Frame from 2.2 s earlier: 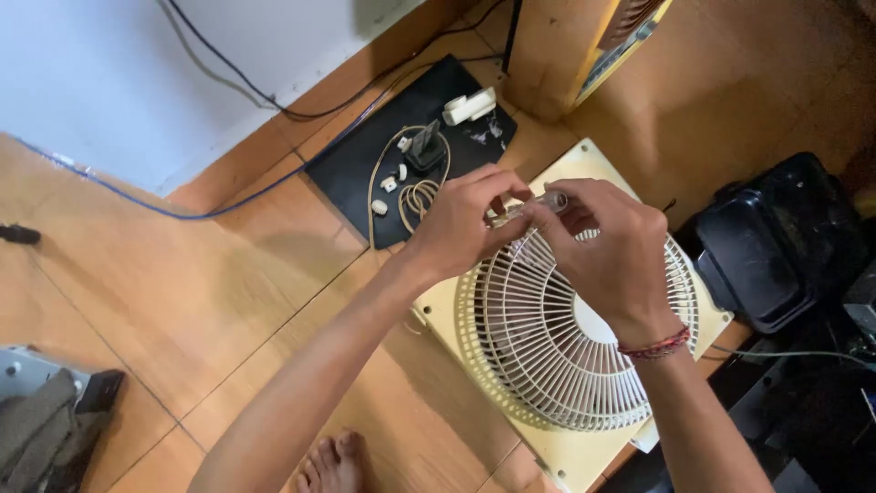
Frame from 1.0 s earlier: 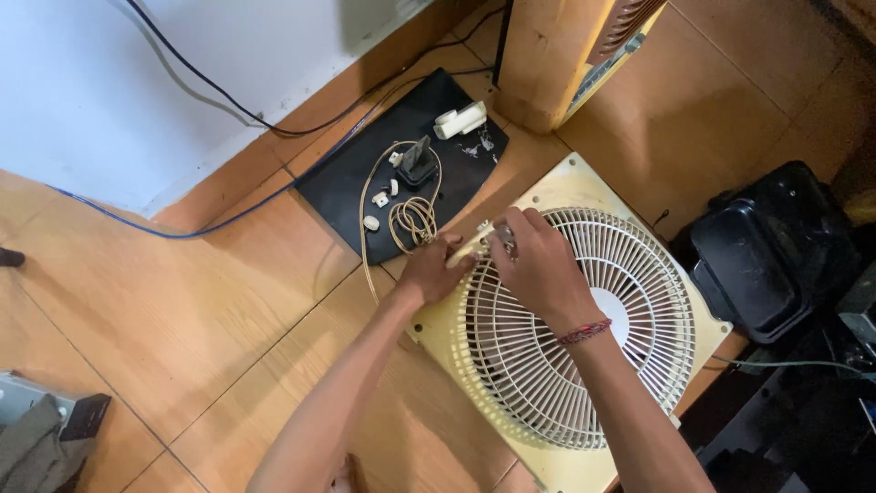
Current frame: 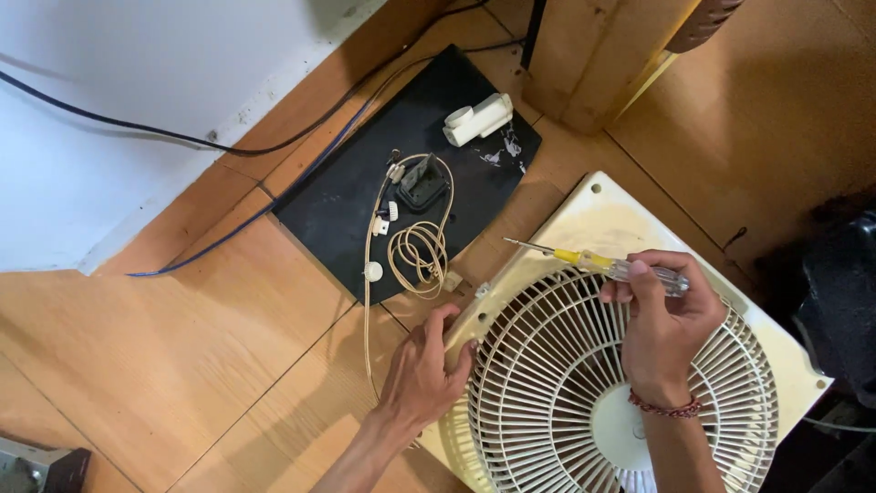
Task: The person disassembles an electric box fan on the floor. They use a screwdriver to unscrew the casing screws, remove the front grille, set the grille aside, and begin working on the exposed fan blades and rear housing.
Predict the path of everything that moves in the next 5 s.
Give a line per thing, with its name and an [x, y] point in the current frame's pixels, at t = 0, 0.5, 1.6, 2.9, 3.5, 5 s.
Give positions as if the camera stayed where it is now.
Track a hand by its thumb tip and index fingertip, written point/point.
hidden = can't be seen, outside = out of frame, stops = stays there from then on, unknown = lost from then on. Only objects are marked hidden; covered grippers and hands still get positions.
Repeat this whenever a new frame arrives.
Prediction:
screwdriver with clear and yellow handle: [600, 264] [604, 254] [727, 351] [765, 459] outside outside
left hand: [467, 345]/[456, 312] [461, 351]/[456, 326] [506, 405]/[444, 351] outside outside outside
right hand: [633, 263]/[635, 259] [645, 249]/[637, 249] [769, 372]/[766, 362] [816, 491]/[810, 463] outside outside

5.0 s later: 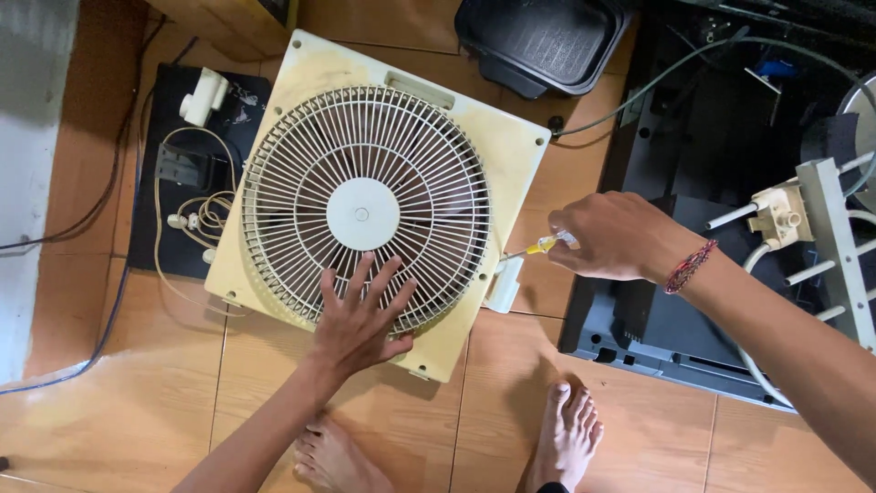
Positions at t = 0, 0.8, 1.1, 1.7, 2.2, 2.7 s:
screwdriver with clear and yellow handle: [545, 245] [581, 153] [577, 156] [592, 134] [606, 120] [595, 126]
left hand: [407, 325]/[417, 277] [488, 232]/[490, 187] [484, 244]/[491, 196] [490, 234]/[492, 189] stops
right hand: [559, 241]/[563, 241] [601, 163]/[598, 151] [593, 161]/[595, 155] [607, 141]/[626, 139] [627, 130]/[645, 135] [619, 137]/[624, 135]

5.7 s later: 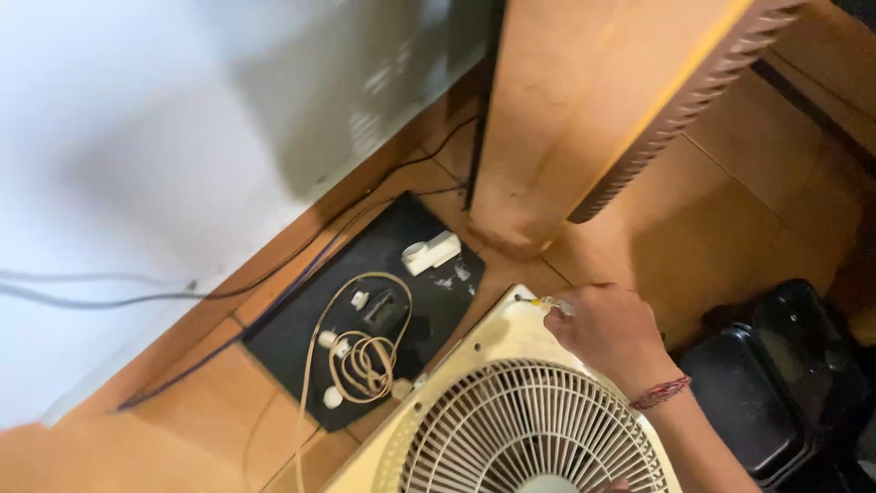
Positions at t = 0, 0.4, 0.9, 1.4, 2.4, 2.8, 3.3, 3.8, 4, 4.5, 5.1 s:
cream box fan with round grille: [527, 438] [524, 464] outside outside outside outside outside outside outside outside outside
screwdriver with clear and yellow handle: [550, 303] [525, 337] [512, 373] [511, 360] [511, 357] [500, 348] [509, 359] [512, 354] [508, 357] [509, 357] [517, 359]
left hand: [571, 488]/[569, 459] [497, 354]/[471, 315] [488, 399]/[470, 345] [493, 400]/[475, 343] [499, 393]/[480, 338] stops
right hand: [559, 317]/[562, 313] [528, 348]/[529, 341] [513, 382]/[522, 378] [514, 368]/[522, 362] [509, 358]/[542, 357] [505, 348]/[514, 341] [509, 352]/[541, 357] [511, 357]/[533, 355] [511, 355]/[529, 353] [513, 361]/[518, 346] [525, 359]/[523, 337]

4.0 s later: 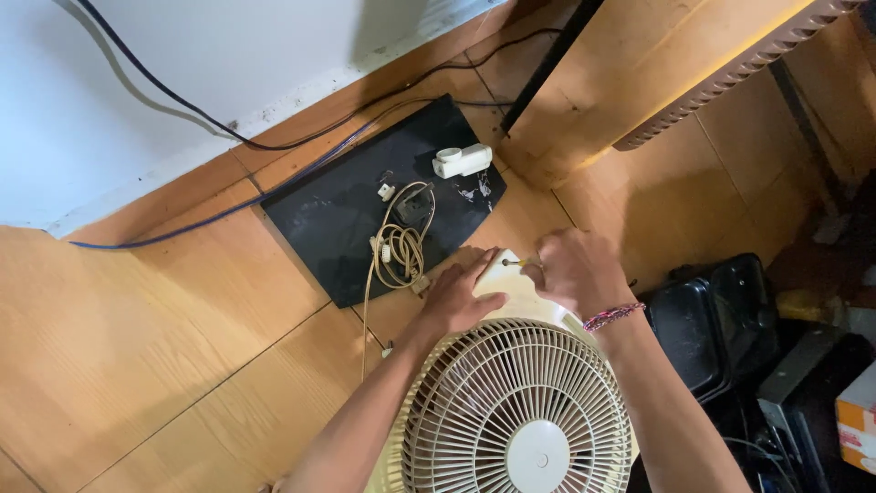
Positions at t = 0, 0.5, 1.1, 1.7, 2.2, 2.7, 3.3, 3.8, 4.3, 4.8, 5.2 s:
screwdriver with clear and yellow handle: [530, 263] [532, 262] [539, 266] [526, 257] [535, 260] [532, 262] [540, 267] [556, 261] [552, 256] [544, 256] [555, 259]
left hand: [508, 296]/[492, 248] [511, 297]/[496, 250] [512, 297]/[499, 250] [516, 301]/[497, 257] [515, 301]/[498, 256] [520, 300]/[500, 253] [545, 275]/[534, 256] [550, 270]/[536, 250] [537, 267]/[537, 255] [543, 268]/[521, 254] [536, 270]/[533, 265]
right hand: [535, 261]/[548, 263] [536, 265]/[541, 254] [549, 266]/[548, 248] [521, 257]/[534, 240] [534, 259]/[541, 252] [521, 263]/[534, 242] [547, 257]/[563, 265] [553, 264]/[560, 258] [554, 263]/[557, 250] [546, 269]/[561, 265] [555, 272]/[554, 262]

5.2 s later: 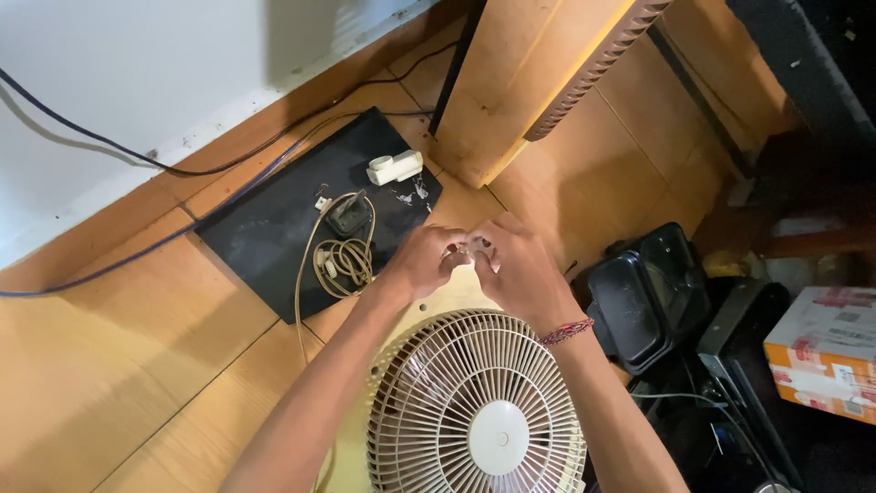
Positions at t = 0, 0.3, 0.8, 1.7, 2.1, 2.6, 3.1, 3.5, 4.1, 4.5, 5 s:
screwdriver with clear and yellow handle: [474, 245] [484, 244] [505, 254] [484, 251] [491, 254] [484, 249] [488, 262] [484, 268] [494, 281] [508, 289] [526, 292]
left hand: [466, 259]/[463, 255] [481, 257]/[469, 248] [502, 265]/[494, 255] [484, 265]/[473, 256] [482, 263]/[481, 258] [474, 262]/[471, 250] [477, 274]/[473, 257] [458, 295]/[439, 269] [473, 294]/[434, 278] [479, 298]/[445, 287] [454, 282]/[429, 264]
right hand: [476, 257]/[473, 248] [485, 251]/[497, 242] [517, 260]/[515, 241] [488, 259]/[493, 241] [493, 247]/[511, 238] [496, 259]/[492, 235] [489, 268]/[488, 245] [490, 281]/[487, 266] [501, 293]/[494, 277] [504, 294]/[510, 286] [526, 305]/[532, 292]

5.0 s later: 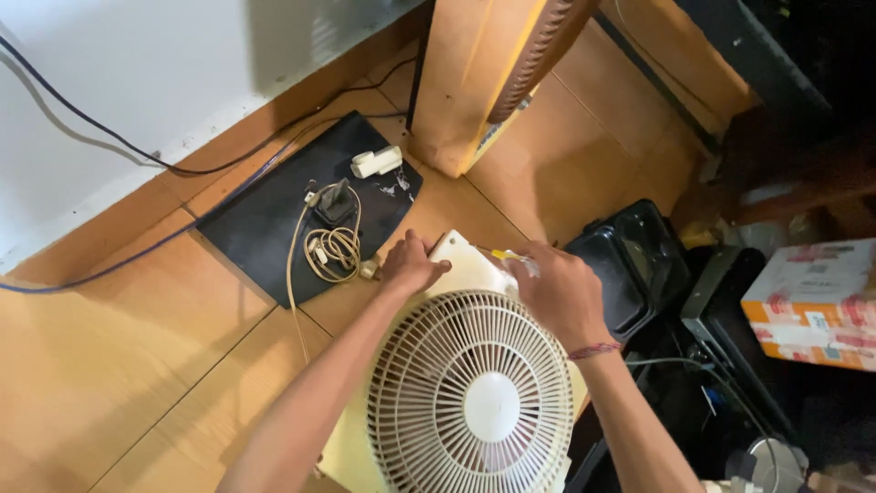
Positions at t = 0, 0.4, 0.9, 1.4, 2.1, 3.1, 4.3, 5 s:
cream box fan with round grille: [468, 390] [465, 420] [479, 434] [476, 407] [487, 412] [485, 396] outside outside
screwdriver with clear and yellow handle: [512, 256] [553, 318] [593, 389] [587, 366] [593, 370] [600, 382] [716, 444] [824, 488]
left hand: [451, 265]/[426, 252] [457, 319]/[407, 278] [429, 367]/[373, 322] [416, 329]/[366, 291] [423, 333]/[364, 304] [408, 310]/[352, 292] [456, 324]/[432, 282] outside/[684, 458]
right hand: [513, 267]/[519, 257] [566, 337]/[564, 333] [555, 395]/[572, 414] [548, 373]/[571, 384] [550, 378]/[579, 385] [557, 382]/[561, 396] [639, 458]/[659, 455] outside/[726, 488]

